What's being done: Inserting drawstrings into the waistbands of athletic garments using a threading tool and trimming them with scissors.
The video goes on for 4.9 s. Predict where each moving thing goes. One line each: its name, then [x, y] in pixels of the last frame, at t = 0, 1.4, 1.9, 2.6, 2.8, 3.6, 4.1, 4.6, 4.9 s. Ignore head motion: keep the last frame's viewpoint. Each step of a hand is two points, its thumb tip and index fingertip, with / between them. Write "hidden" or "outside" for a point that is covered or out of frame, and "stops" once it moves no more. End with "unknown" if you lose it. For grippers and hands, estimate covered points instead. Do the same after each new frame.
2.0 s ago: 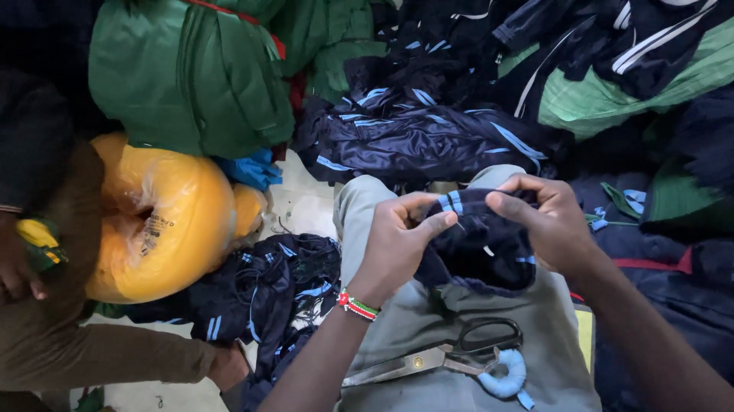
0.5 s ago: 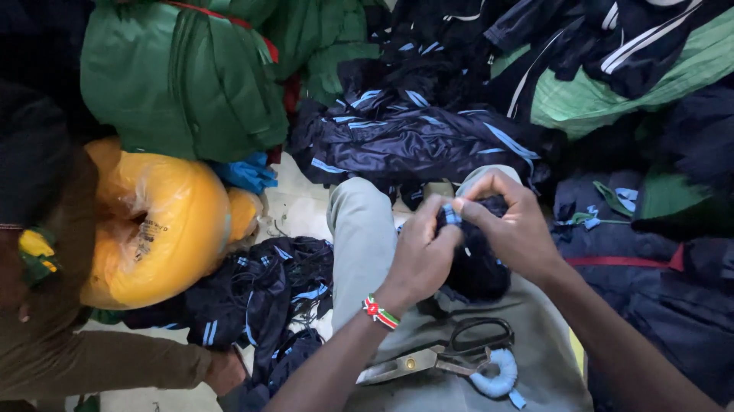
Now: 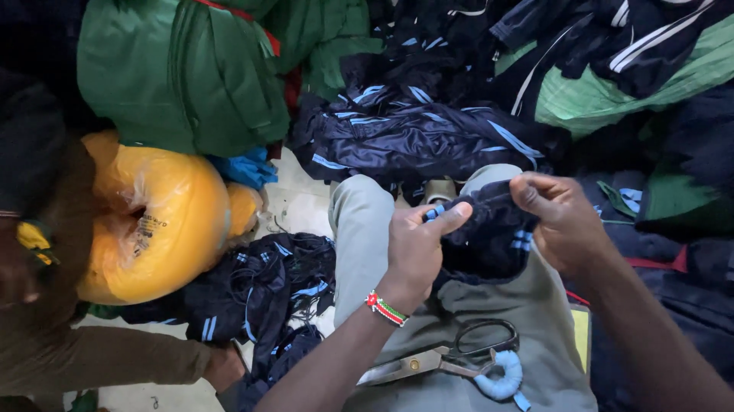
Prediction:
navy shorts with light blue stripes: [484, 235] [508, 182] [475, 198] [474, 201] [481, 217] [476, 246] [459, 189] [469, 220] [478, 192]
thin metal threading needle: hidden hidden hidden hidden hidden [477, 220] [454, 155] [509, 157] [544, 158]
left hand: [462, 211]/[460, 229] [466, 166]/[473, 154] [415, 193]/[432, 181] [425, 202]/[446, 181] [458, 194]/[466, 188] [469, 208]/[480, 206] [475, 181]/[454, 144] [479, 183]/[492, 210] [467, 205]/[482, 188]
right hand: [513, 187]/[494, 194] [541, 146]/[562, 147] [505, 162]/[516, 160] [490, 162]/[499, 160] [489, 175]/[497, 177] [493, 196]/[503, 198] [487, 176]/[482, 183] [497, 161]/[458, 174] [534, 139]/[487, 153]

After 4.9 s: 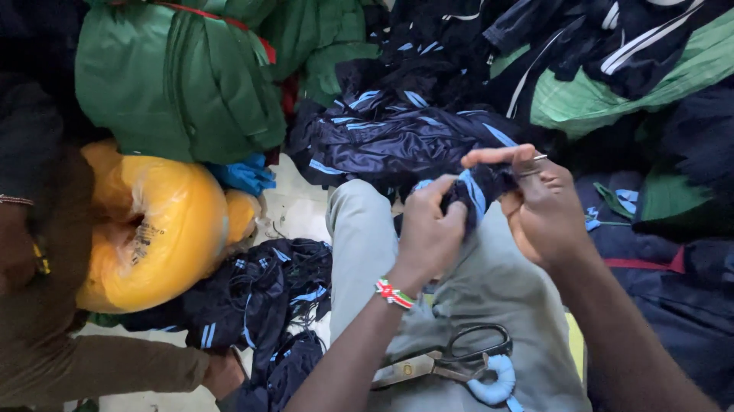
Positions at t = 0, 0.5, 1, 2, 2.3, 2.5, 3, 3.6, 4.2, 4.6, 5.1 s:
navy shorts with light blue stripes: [470, 195] [454, 187] [460, 192] [458, 210] [447, 220] [419, 234] [359, 208] [395, 214] [463, 201] [452, 202] [436, 165]
thin metal threading needle: [534, 160] [548, 156] [535, 170] [539, 180] [551, 155] [608, 149] hidden hidden [563, 121] [565, 115] [517, 102]
navy drawstring cord: hidden hidden hidden [508, 195] [500, 180] [504, 181] [495, 154] [458, 195] hidden hidden hidden
left hand: [460, 207]/[474, 191] [476, 210]/[484, 206] [490, 223]/[461, 236] [470, 228]/[452, 243] [434, 211]/[405, 228] [428, 212]/[405, 228] [314, 161]/[316, 177] [376, 163]/[379, 160] [415, 193]/[417, 179] [392, 189]/[384, 186] [381, 137]/[376, 151]
right hand: [524, 142]/[479, 156] [548, 126]/[506, 160] [584, 125]/[577, 142] [587, 143]/[583, 139] [595, 140]/[596, 132] [621, 121]/[613, 130] [479, 348]/[473, 336] [517, 151]/[509, 150] [521, 183]/[542, 163] [496, 182]/[540, 155] [489, 144]/[501, 141]

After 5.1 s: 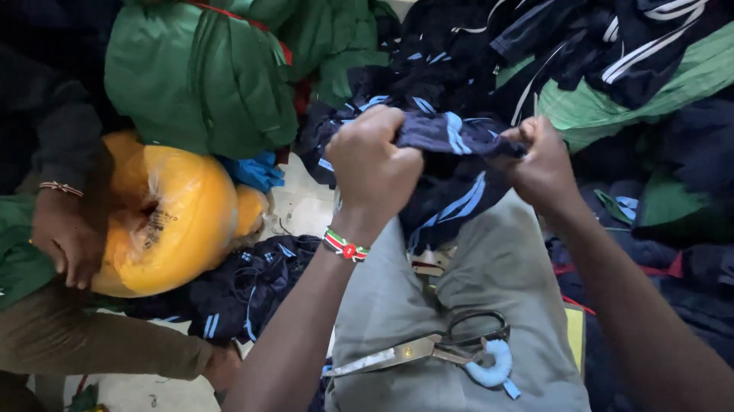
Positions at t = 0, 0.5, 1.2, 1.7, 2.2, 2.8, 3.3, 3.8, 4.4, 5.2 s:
navy shorts with light blue stripes: [453, 166] [474, 180] [470, 183] [466, 193] [545, 224] [469, 184] stops
large scissors with blue-wrapped handle: [434, 348] [434, 348] [434, 348] [434, 348] [434, 348] [434, 348] [412, 351] [452, 321] [444, 289] [374, 257]
thin metal threading needle: [536, 109] [642, 157] [604, 159] [659, 206] hidden hidden [431, 319] [508, 282] [487, 261] [413, 232]
navy drawstring cord: hidden hidden hidden hidden hidden [451, 178] [389, 215] [364, 231] [367, 213] [371, 215]
left hand: [405, 133]/[399, 146] [381, 140]/[381, 138] [373, 138]/[377, 147] [321, 132]/[327, 136] [447, 150]/[457, 180] [436, 195]/[440, 215] [359, 238]/[372, 252] [333, 254]/[341, 239] [342, 251]/[344, 244] [360, 253]/[365, 258]
right hand: [506, 149]/[518, 146] [606, 212]/[623, 195] [585, 210]/[589, 188] [639, 273]/[627, 235] unknown

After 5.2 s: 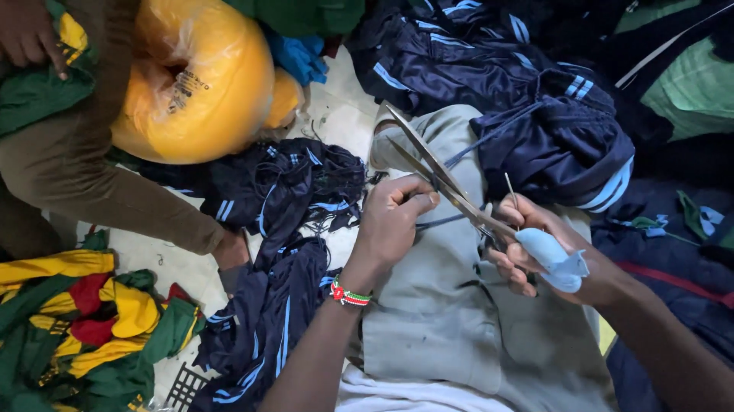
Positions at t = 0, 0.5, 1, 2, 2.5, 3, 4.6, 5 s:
navy shorts with light blue stripes: [556, 147] [556, 147] [556, 147] [556, 147] [578, 88] [385, 18] [224, 243] hidden
large scissors with blue-wrapped handle: [470, 212] [464, 205] [492, 337] [500, 339] stops
thin metal threading needle: [512, 192] [519, 187] [568, 313] outside outside hidden hidden hidden
navy drawstring cord: [459, 158] [446, 221] [436, 206] [673, 231] [653, 175] hidden hidden hidden
left hand: [432, 199]/[433, 206] [433, 204]/[437, 213] [391, 178]/[401, 184] [713, 136]/[707, 123] [595, 32]/[580, 21] outside unknown
right hand: [508, 257]/[517, 229] [501, 256]/[525, 224] [556, 343]/[560, 375] [700, 206]/outside outside outside [571, 246]/[575, 238] [587, 239]/[593, 243]

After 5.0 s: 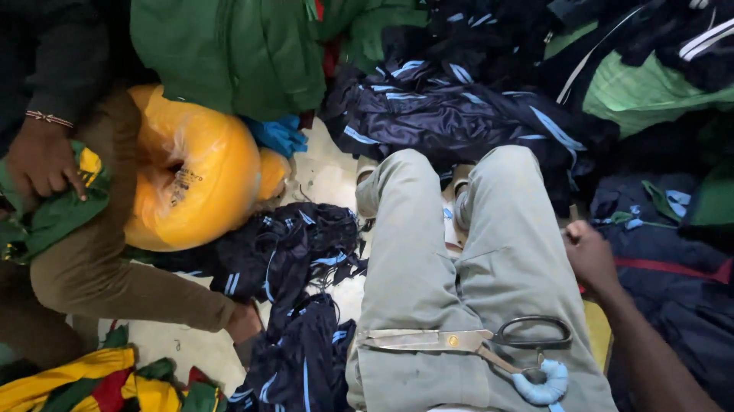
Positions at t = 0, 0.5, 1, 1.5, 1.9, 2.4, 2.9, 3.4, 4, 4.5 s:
thin metal threading needle: hidden [665, 152] [555, 125] [511, 164] [477, 172] [472, 188] [477, 192] [479, 195] [485, 187] [489, 185]
navy drawstring cord: hidden [580, 169] [513, 163] [541, 137] [500, 141] [489, 150] [496, 153] [499, 156] stops
left hand: [233, 370]/[232, 373] [556, 189]/[554, 175] [512, 190]/[526, 182] [487, 170]/[488, 164] [464, 152]/[469, 144] [472, 155]/[475, 147] [485, 156]/[489, 147] [492, 163]/[493, 150] stops
right hand: [559, 236]/[567, 239] [601, 151]/[618, 178] [515, 141]/[530, 156] [543, 146]/[542, 136] [502, 151]/[497, 142] [497, 161]/[497, 145] [503, 156]/[501, 147] [503, 160]/[500, 159] stops

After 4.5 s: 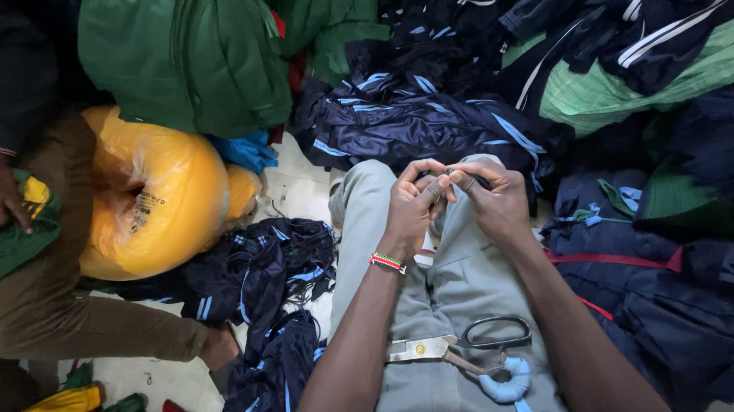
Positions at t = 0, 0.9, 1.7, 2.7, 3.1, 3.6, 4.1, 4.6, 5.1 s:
thin metal threading needle: [440, 197] [441, 198] [444, 198] hidden hidden hidden hidden [445, 112] [445, 109]
navy drawstring cord: [447, 172] [448, 172] [458, 174] [459, 176] [480, 168] [483, 167] [490, 164] hidden hidden
left hand: [446, 177]/[442, 168] [447, 177]/[442, 169] [450, 182]/[446, 177] [445, 188]/[453, 171] [447, 189]/[456, 176] [452, 187]/[458, 176] [466, 189]/[474, 177] [400, 103]/[403, 107] [376, 111]/[376, 107]
right hand: [452, 175]/[448, 170] [453, 177]/[449, 175] [451, 170]/[450, 177] [470, 162]/[466, 169] [512, 147]/[515, 155] [557, 135]/[565, 144] [510, 148]/[514, 122] [460, 97]/[471, 124] [453, 107]/[457, 123]

